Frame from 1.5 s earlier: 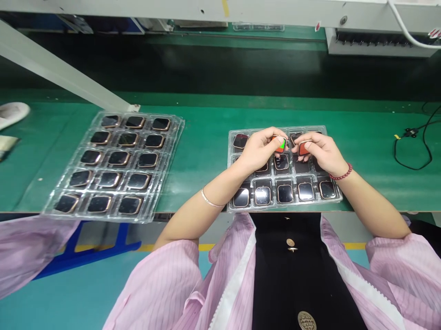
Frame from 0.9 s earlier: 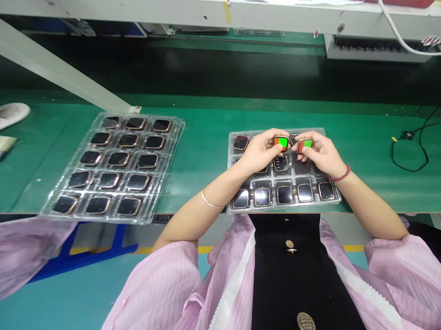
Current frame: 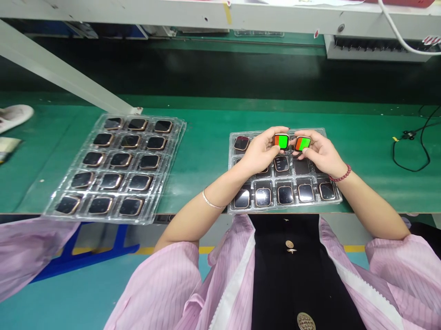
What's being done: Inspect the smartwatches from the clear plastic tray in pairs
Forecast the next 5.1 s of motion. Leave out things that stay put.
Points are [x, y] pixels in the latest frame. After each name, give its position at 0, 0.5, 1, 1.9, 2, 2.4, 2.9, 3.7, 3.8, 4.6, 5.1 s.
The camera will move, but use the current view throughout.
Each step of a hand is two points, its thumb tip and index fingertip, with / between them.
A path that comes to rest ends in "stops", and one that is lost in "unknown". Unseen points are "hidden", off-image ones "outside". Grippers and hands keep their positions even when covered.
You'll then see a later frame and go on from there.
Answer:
rose-gold square smartwatch: [281, 141] [281, 142] [283, 146] [278, 142] [279, 141] [280, 138] [270, 125] [282, 142] stops
rose-gold square smartwatch: [302, 144] [306, 147] [309, 148] [302, 146] [301, 144] [307, 138] [315, 131] [307, 145] stops
left hand: [281, 151]/[289, 131] [287, 145]/[289, 132] [288, 139]/[291, 140] [282, 149]/[286, 135] [281, 150]/[287, 134] [287, 151]/[288, 126] [266, 112]/[282, 127] [285, 150]/[290, 133] [285, 150]/[291, 133] [284, 153]/[291, 137] [289, 150]/[291, 140]
right hand: [298, 152]/[294, 136] [296, 153]/[296, 143] [298, 148]/[299, 146] [299, 152]/[293, 136] [298, 153]/[292, 135] [301, 151]/[298, 126] [324, 122]/[303, 134] [298, 153]/[297, 140] stops

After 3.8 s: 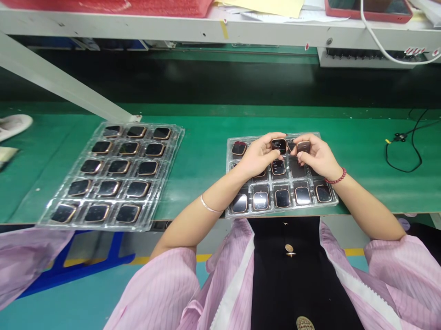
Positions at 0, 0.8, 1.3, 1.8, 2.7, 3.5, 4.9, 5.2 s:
rose-gold square smartwatch: [278, 147] [279, 149] [278, 149] [278, 147] [311, 320] [281, 146] [260, 153] [277, 149]
rose-gold square smartwatch: [303, 148] [302, 150] [301, 151] [303, 150] [302, 148] hidden [381, 172] [300, 145]
right hand: [294, 156]/[294, 144] [294, 157]/[293, 146] [295, 155]/[292, 146] [295, 157]/[294, 147] [300, 148]/[293, 139] unknown

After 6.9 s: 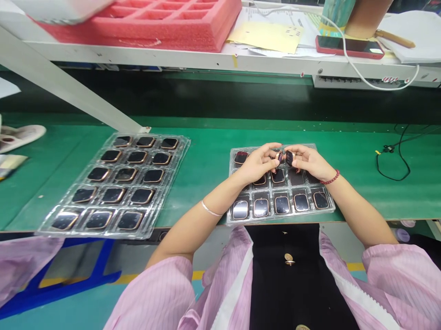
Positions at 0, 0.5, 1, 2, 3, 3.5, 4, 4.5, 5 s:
rose-gold square smartwatch: [280, 158] [281, 158] [276, 154] [296, 174] stops
rose-gold square smartwatch: [289, 158] [289, 158] [292, 155] [309, 142] [304, 149] [296, 152] [313, 157] [312, 175] [312, 175]
rose-gold square smartwatch: [240, 209] [240, 209] [240, 209] [240, 209] [272, 155] [269, 156] [272, 156] [275, 151] [271, 149]
rose-gold square smartwatch: [261, 207] [261, 207] [261, 207] [261, 207] [261, 207] [261, 207] [261, 207] [261, 207] [294, 145]
left hand: [283, 163]/[282, 147] [283, 164]/[281, 148] [277, 161]/[280, 148] [295, 170]/[294, 169] [281, 156]/[273, 153] [278, 159]/[274, 154] [276, 157]/[277, 152] [276, 155]/[282, 142] [280, 155]/[277, 142]
right hand: [289, 164]/[284, 151] [288, 165]/[284, 151] [290, 163]/[284, 147] [310, 142]/[303, 134] [305, 152]/[294, 143] [294, 156]/[288, 145] [310, 155]/[310, 156] [265, 209]/[264, 205] [292, 144]/[294, 145]

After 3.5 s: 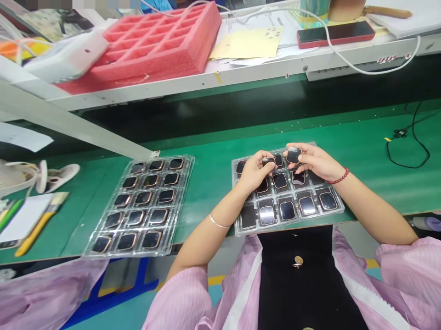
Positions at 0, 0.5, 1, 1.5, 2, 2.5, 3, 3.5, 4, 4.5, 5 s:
rose-gold square smartwatch: [294, 155] [314, 156] [313, 176] [313, 176] [313, 176] [313, 176] [313, 176] hidden hidden hidden hidden
rose-gold square smartwatch: [268, 162] [272, 160] [274, 155] [269, 154] [272, 155] [272, 159] stops
rose-gold square smartwatch: [267, 214] [267, 214] [267, 214] [291, 147] [290, 151] [287, 154] [294, 156] [292, 158] stops
left hand: [277, 164]/[273, 159] [276, 161]/[276, 156] [275, 159]/[279, 145] [278, 159]/[275, 146] [270, 155]/[273, 144] [270, 157]/[276, 151] [273, 158]/[276, 155] [277, 164]/[276, 156] stops
right hand: [292, 159]/[286, 147] [311, 154]/[311, 155] [271, 216]/[270, 212] [288, 148]/[291, 146] [291, 152]/[282, 142] [288, 155]/[281, 146] [289, 152]/[286, 152] [285, 161]/[282, 155] [285, 162]/[281, 156] [285, 164]/[282, 157] [288, 162]/[279, 151]

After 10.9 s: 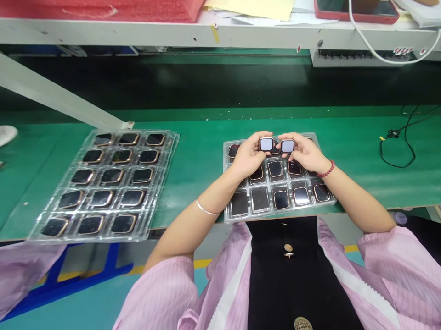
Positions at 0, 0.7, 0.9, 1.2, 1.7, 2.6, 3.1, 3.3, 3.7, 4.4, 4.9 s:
rose-gold square smartwatch: [266, 144] [270, 144] [272, 148] [272, 147] [273, 148] [265, 147] [262, 169] [241, 192] [239, 198] [237, 206] [237, 206]
rose-gold square smartwatch: [287, 146] [285, 145] [282, 146] [282, 147] [282, 148] [288, 147] [291, 155] [274, 188] [268, 194] [258, 205] [258, 205]
rose-gold square smartwatch: [281, 199] [281, 199] [281, 199] [281, 199] [281, 199] [281, 199] [281, 199] [281, 199] [281, 199] [270, 144] [274, 148]
rose-gold square smartwatch: [300, 195] [300, 195] [300, 195] [300, 195] [300, 195] [300, 195] [300, 195] [301, 195] [303, 196] [290, 145] [289, 142]
left hand: [266, 156]/[272, 136] [275, 152]/[274, 134] [275, 154]/[274, 137] [274, 155]/[274, 139] [275, 156]/[273, 140] [271, 152]/[272, 139] [262, 171]/[267, 170] [247, 192]/[247, 194] [282, 203]/[279, 192] [277, 149]/[278, 141] [275, 147]/[276, 131]
right hand: [291, 158]/[277, 140] [284, 149]/[277, 136] [283, 153]/[275, 140] [282, 153]/[275, 142] [282, 154]/[275, 142] [286, 152]/[278, 139] [289, 157]/[287, 157] [273, 186]/[273, 188] [295, 192]/[296, 192] [284, 140]/[288, 141] [291, 143]/[282, 133]

